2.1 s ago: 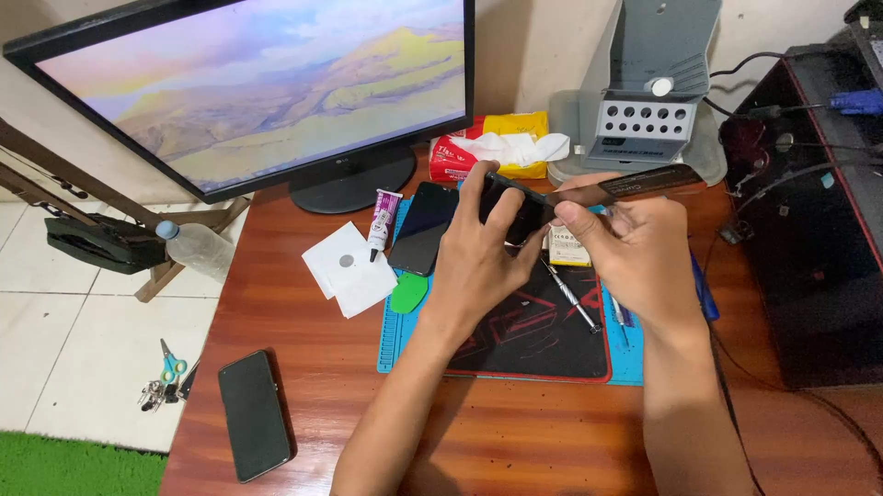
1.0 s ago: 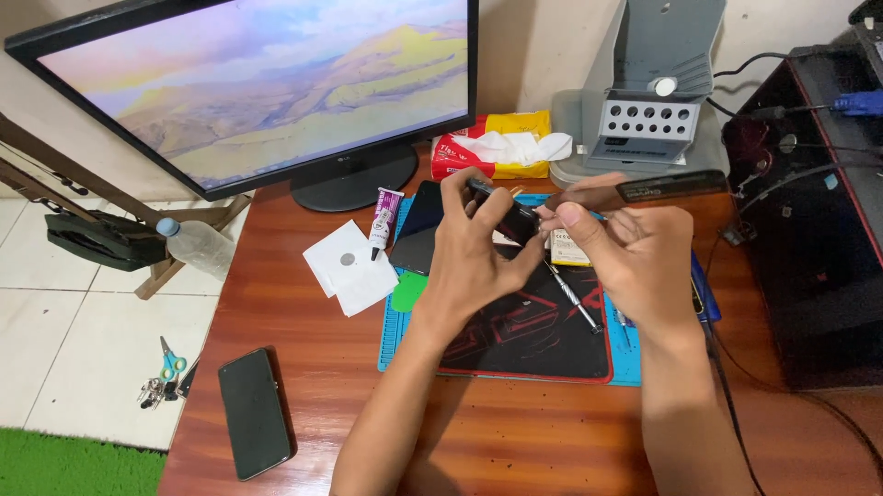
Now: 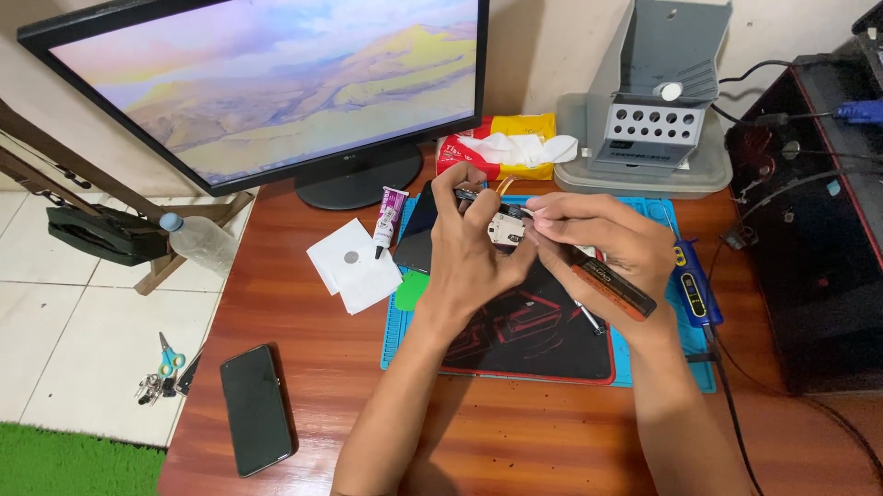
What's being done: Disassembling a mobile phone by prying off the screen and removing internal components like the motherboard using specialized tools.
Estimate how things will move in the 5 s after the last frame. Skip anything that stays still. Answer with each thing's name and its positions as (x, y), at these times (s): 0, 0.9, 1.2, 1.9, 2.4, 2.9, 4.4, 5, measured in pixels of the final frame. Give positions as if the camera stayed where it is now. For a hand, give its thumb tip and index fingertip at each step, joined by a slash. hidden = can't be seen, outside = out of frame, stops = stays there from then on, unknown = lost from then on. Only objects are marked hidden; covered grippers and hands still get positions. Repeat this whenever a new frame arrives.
phone midframe: (493, 208) (491, 210) (490, 212) (493, 215) (492, 215) (498, 219) (522, 220) (504, 213)
phone display panel: (495, 211) (494, 213) (496, 216) (498, 221) (498, 219) (504, 223) (524, 220) (505, 213)
metal pry blade with black and orange handle: (593, 271) (595, 272) (595, 275) (595, 270) (572, 284) (598, 250) (652, 188) (602, 209)
left hand: (528, 220)/(496, 206) (530, 223)/(496, 203) (531, 226)/(501, 204) (533, 227)/(505, 196) (524, 222)/(503, 200) (531, 230)/(505, 203) (485, 182)/(552, 218) (463, 181)/(532, 206)
right hand: (523, 228)/(530, 230) (526, 230)/(530, 228) (521, 231)/(528, 228) (519, 231)/(529, 223) (526, 232)/(529, 238) (541, 219)/(548, 221) (594, 179)/(578, 197) (547, 209)/(542, 232)

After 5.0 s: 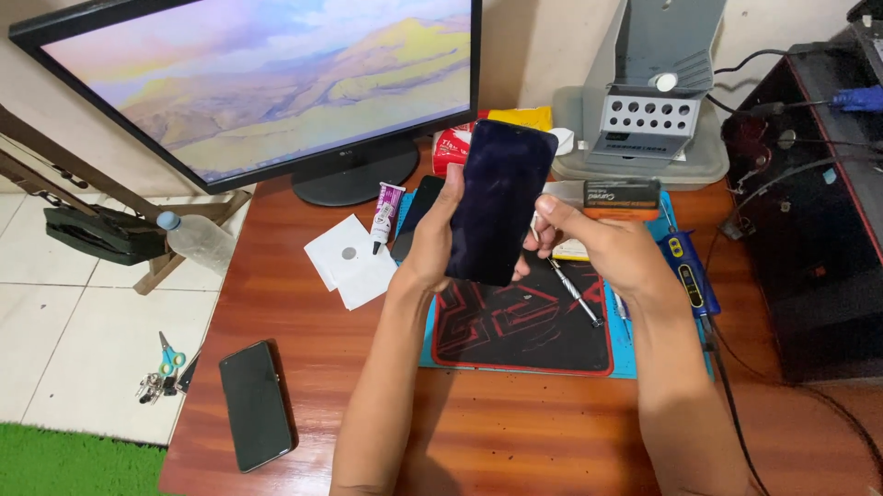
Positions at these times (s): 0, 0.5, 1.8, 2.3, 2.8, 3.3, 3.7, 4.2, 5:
phone midframe: (498, 204) (488, 196) (500, 246) (495, 259) (500, 262) (499, 266) (500, 263) (499, 268) (504, 247)
phone display panel: (499, 204) (489, 196) (501, 246) (497, 259) (502, 263) (499, 276) (503, 272) (499, 278) (509, 257)
metal pry blade with black and orange handle: (596, 198) (572, 204) (626, 182) (609, 191) (614, 196) (585, 226) (596, 195) (549, 222) (588, 194)
left hand: (456, 173)/(526, 197) (455, 159)/(516, 189) (487, 205)/(517, 271) (497, 222)/(510, 286) (491, 217)/(508, 288) (503, 234)/(504, 287) (505, 232)/(507, 273) (513, 231)/(525, 266) (508, 220)/(535, 233)
right hand: (541, 199)/(537, 223) (521, 195)/(518, 213) (585, 179)/(595, 200) (561, 191)/(571, 203) (568, 205)/(570, 204) (542, 231)/(544, 227) (567, 210)/(560, 215) (524, 242)/(519, 239) (558, 206)/(551, 202)

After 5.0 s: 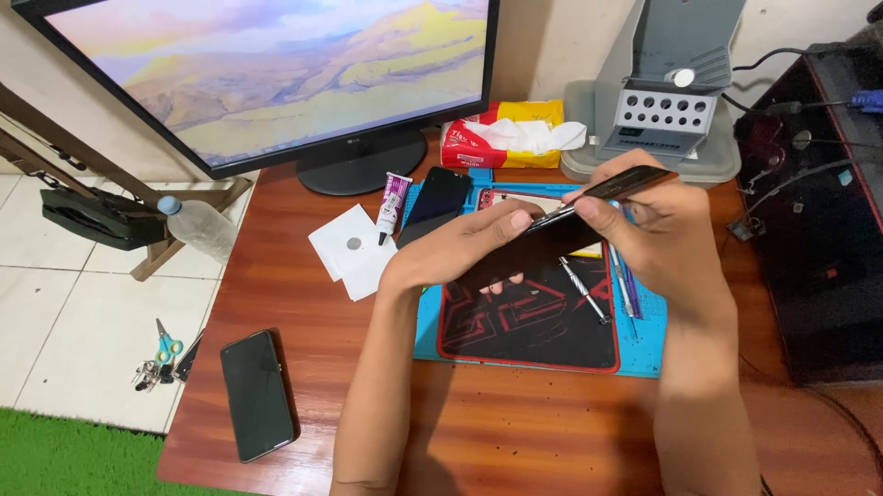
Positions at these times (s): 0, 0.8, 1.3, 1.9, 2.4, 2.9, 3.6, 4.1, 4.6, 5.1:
phone midframe: (521, 240) (530, 214) (529, 215) (534, 211) (399, 157) (430, 166) (510, 171) (483, 159) (458, 161) (444, 155)
phone display panel: (526, 251) (534, 227) (537, 232) (542, 222) (419, 138) (470, 159) (546, 168) (596, 146) (652, 149) (644, 145)
metal pry blade with black and orange handle: (610, 187) (639, 169) (630, 168) (699, 149) (535, 234) (616, 231) hidden hidden hidden hidden
left hand: (529, 212)/(552, 227) (523, 193)/(539, 193) (520, 189)/(546, 196) (520, 202)/(545, 230) (372, 123)/(446, 138) (449, 155)/(463, 125) (540, 195)/(500, 123) (504, 173)/(478, 120) (469, 163)/(439, 126) (427, 162)/(404, 121)
right hand: (579, 200)/(571, 195) (595, 173)/(602, 171) (594, 183)/(597, 174) (664, 149)/(654, 148) (550, 254)/(542, 242) (624, 245)/(631, 217) (526, 253)/(548, 156) (542, 220)/(593, 134) (585, 187)/(644, 123) (594, 185)/(614, 118)

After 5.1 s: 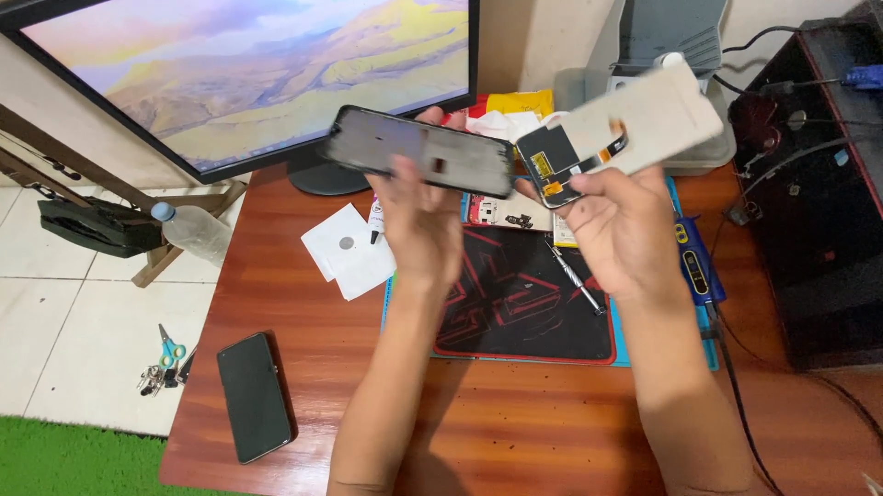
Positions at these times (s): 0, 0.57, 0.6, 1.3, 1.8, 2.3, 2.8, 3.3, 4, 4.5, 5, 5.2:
phone midframe: (421, 152) (457, 156) (458, 157) (387, 159) (408, 137) (435, 152) (455, 157) (460, 169) (481, 163) (483, 171) (480, 181) (475, 178)
phone display panel: (618, 132) (573, 115) (569, 110) (508, 152) (446, 280) (447, 301) (449, 304) (459, 304) stops
phone motherboard: hidden hidden hidden hidden hidden (403, 136) (439, 145) (452, 125) (502, 112) (504, 123) (493, 129) (486, 128)
left hand: (402, 159)/(380, 119) (459, 174)/(458, 124) (464, 176)/(458, 125) (339, 137)/(426, 139) (401, 162)/(402, 104) (464, 178)/(416, 103) (491, 189)/(435, 107) (494, 170)/(423, 111) (485, 164)/(453, 104) (484, 175)/(457, 117) (472, 168)/(459, 123) (466, 165)/(451, 117)
right hand: (574, 176)/(594, 106) (578, 152)/(526, 131) (576, 144)/(526, 132) (521, 180)/(520, 166) (439, 307)/(446, 286) (450, 315)/(482, 297) (452, 319)/(482, 294) (499, 154)/(517, 134) (498, 148)/(493, 143) (492, 154)/(494, 155) (489, 155)/(487, 156) (482, 160)/(477, 161)

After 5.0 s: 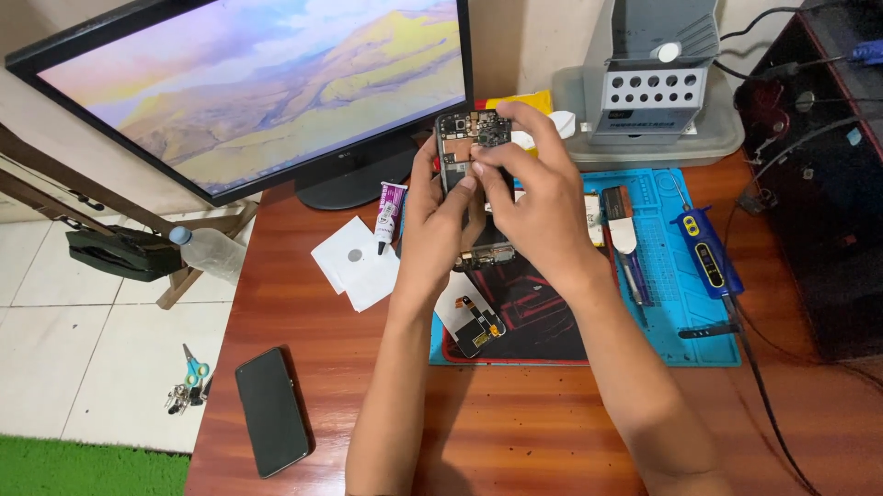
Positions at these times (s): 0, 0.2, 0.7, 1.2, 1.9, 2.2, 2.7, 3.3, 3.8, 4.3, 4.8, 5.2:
phone midframe: (476, 187) (470, 185) (479, 199) (474, 197) (413, 179) (445, 189) (436, 187) (442, 190) (441, 190) (439, 190) (409, 203) (407, 207)
phone display panel: (466, 313) (466, 313) (466, 313) (466, 313) (466, 313) (466, 313) (466, 313) (453, 312) (448, 316) (429, 320) stops
phone motherboard: (473, 136) (465, 136) (482, 150) (516, 131) (542, 198) (528, 209) (514, 214) (515, 229) stops
left hand: (467, 174)/(453, 131) (461, 172)/(444, 126) (474, 170)/(465, 143) (467, 169)/(458, 138) (391, 153)/(383, 135) (426, 157)/(415, 137) (411, 159)/(399, 139) (419, 156)/(408, 138) (417, 160)/(410, 141) (416, 158)/(408, 138) (392, 162)/(407, 121) (377, 145)/(425, 124)
right hand: (483, 160)/(480, 162) (476, 166)/(471, 168) (489, 175)/(492, 149) (524, 156)/(535, 114) (554, 213)/(555, 171) (541, 216)/(537, 193) (511, 224)/(516, 213) (463, 280)/(471, 283) (450, 286)/(456, 294) (433, 309)/(442, 313) stops

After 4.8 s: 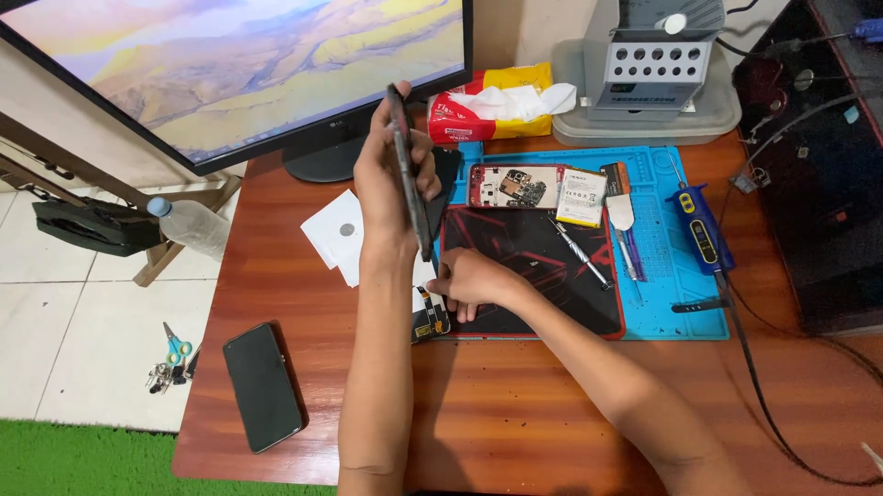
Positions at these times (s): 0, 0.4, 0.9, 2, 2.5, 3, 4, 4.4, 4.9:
phone midframe: (410, 171) (410, 173) (433, 180) (507, 216) (507, 220) (495, 212) stops
phone display panel: (426, 296) (427, 296) (427, 299) (406, 277) stops
silver precision screwdriver with black cap: (582, 254) (582, 254) (582, 254) (568, 239) (585, 248) (584, 272) stops
left hand: (394, 126)/(410, 82) (381, 103)/(430, 84) (387, 110)/(454, 70) (477, 161)/(521, 149) (477, 164)/(516, 153) (459, 157)/(498, 147) (455, 158)/(492, 143) stops
right hand: (427, 284)/(445, 294) (427, 282)/(445, 290) (428, 285)/(447, 295) (568, 249)/(576, 242) (572, 231)/(575, 226) (577, 250)/(590, 257) (619, 260)/(642, 280) (614, 267)/(632, 265) (630, 295)/(657, 311)

